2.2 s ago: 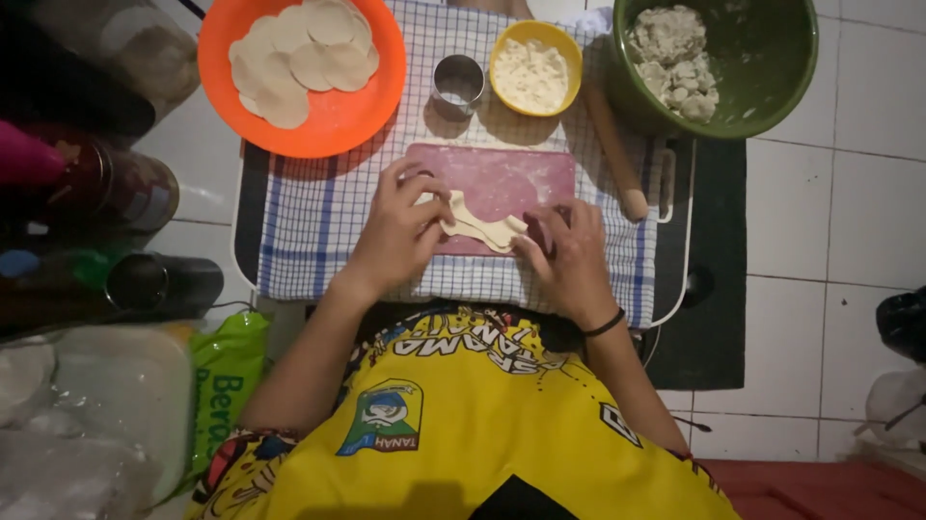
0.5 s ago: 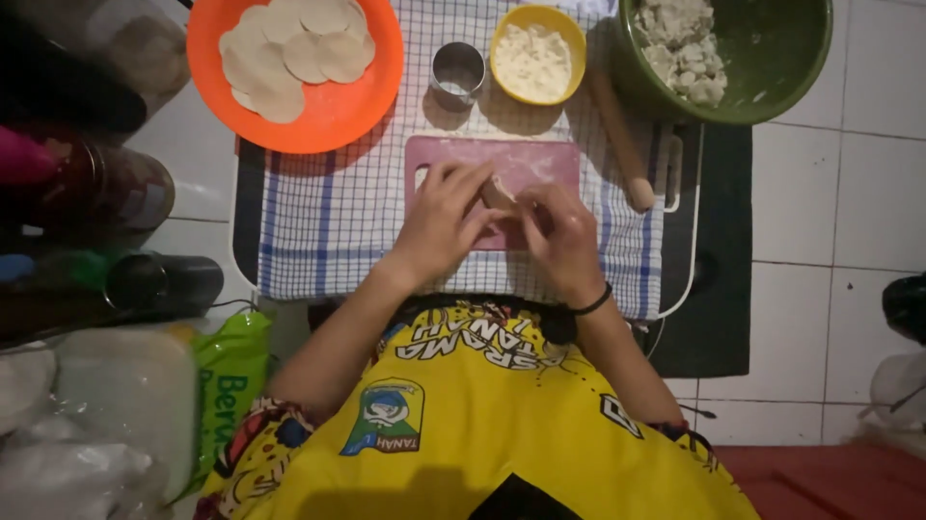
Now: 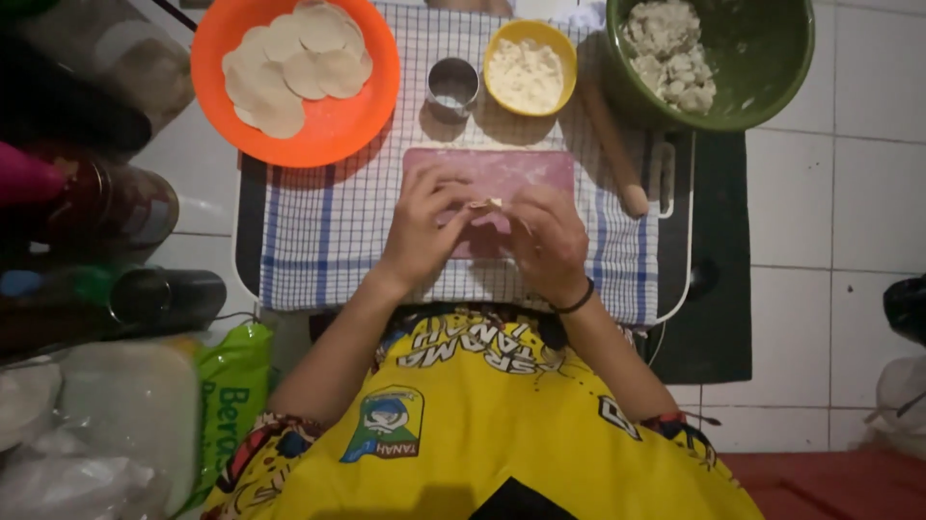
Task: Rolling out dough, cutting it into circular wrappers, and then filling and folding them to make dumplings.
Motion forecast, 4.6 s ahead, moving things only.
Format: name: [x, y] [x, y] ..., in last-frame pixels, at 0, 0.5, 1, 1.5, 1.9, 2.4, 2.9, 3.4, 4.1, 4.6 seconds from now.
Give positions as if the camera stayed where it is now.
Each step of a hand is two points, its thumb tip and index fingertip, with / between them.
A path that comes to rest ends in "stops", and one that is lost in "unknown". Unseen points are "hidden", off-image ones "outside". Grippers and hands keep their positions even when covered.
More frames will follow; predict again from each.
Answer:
piece of pale dough: [489, 209] [498, 201] [494, 191] [493, 191] [495, 195] [498, 199] [498, 195] [505, 191] [497, 182] [485, 197]
left hand: [480, 206]/[478, 198] [477, 211]/[474, 204] [482, 199]/[480, 192] [478, 196]/[480, 189] [481, 201]/[485, 194] [490, 208]/[487, 201] [456, 274]/[465, 281] [490, 197]/[475, 165] [483, 197]/[474, 186] [487, 199]/[479, 190]
right hand: [506, 212]/[501, 205] [511, 204]/[500, 195] [518, 189]/[518, 173] [517, 192]/[513, 168] [487, 210]/[503, 172] [499, 199]/[501, 184] [501, 201]/[500, 177] [498, 202]/[515, 163] [486, 199]/[495, 177] [481, 205]/[477, 182]

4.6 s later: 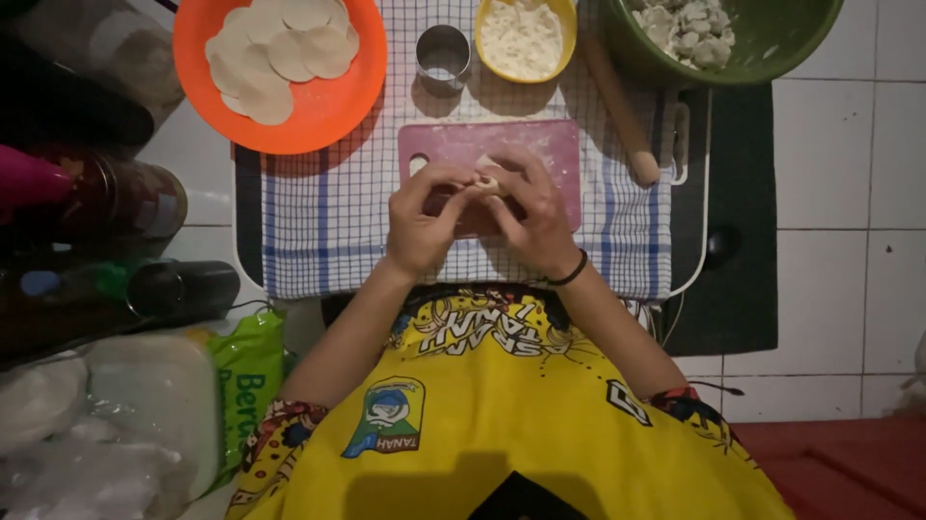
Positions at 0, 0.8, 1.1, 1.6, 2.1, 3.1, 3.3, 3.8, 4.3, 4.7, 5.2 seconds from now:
piece of pale dough: [488, 185] [484, 178] [488, 179] [486, 178] [491, 197] [518, 179] [516, 171] [515, 180] [508, 193] stops
right hand: [484, 193]/[479, 170] [490, 196]/[482, 159] [493, 193]/[489, 176] [505, 195]/[481, 167] [493, 206]/[488, 184] [522, 177]/[502, 181] [512, 176]/[501, 150] [509, 185]/[495, 174] [503, 192]/[490, 192] [501, 191]/[496, 165] [516, 190]/[490, 179]

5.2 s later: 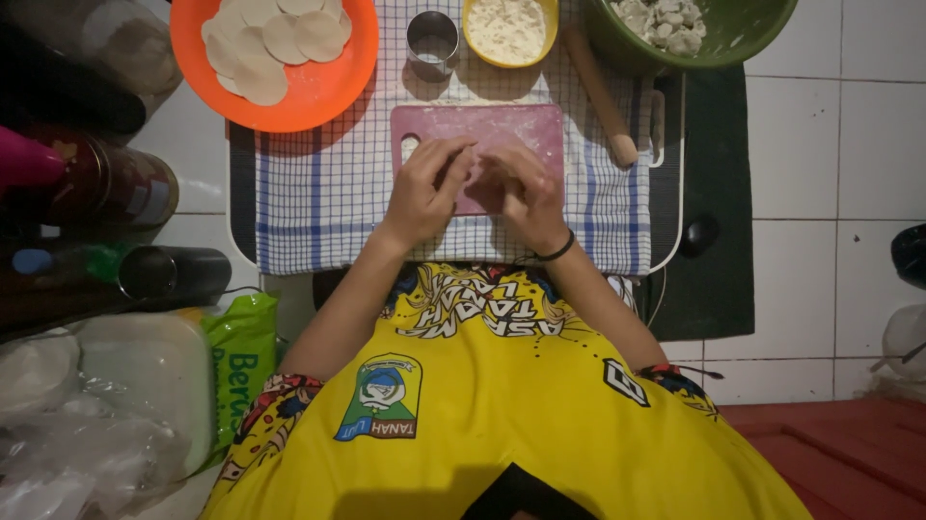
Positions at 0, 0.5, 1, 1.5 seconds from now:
right hand: [502, 167]/[476, 155] [507, 163]/[488, 125] [493, 165]/[481, 134] [490, 173]/[479, 153]

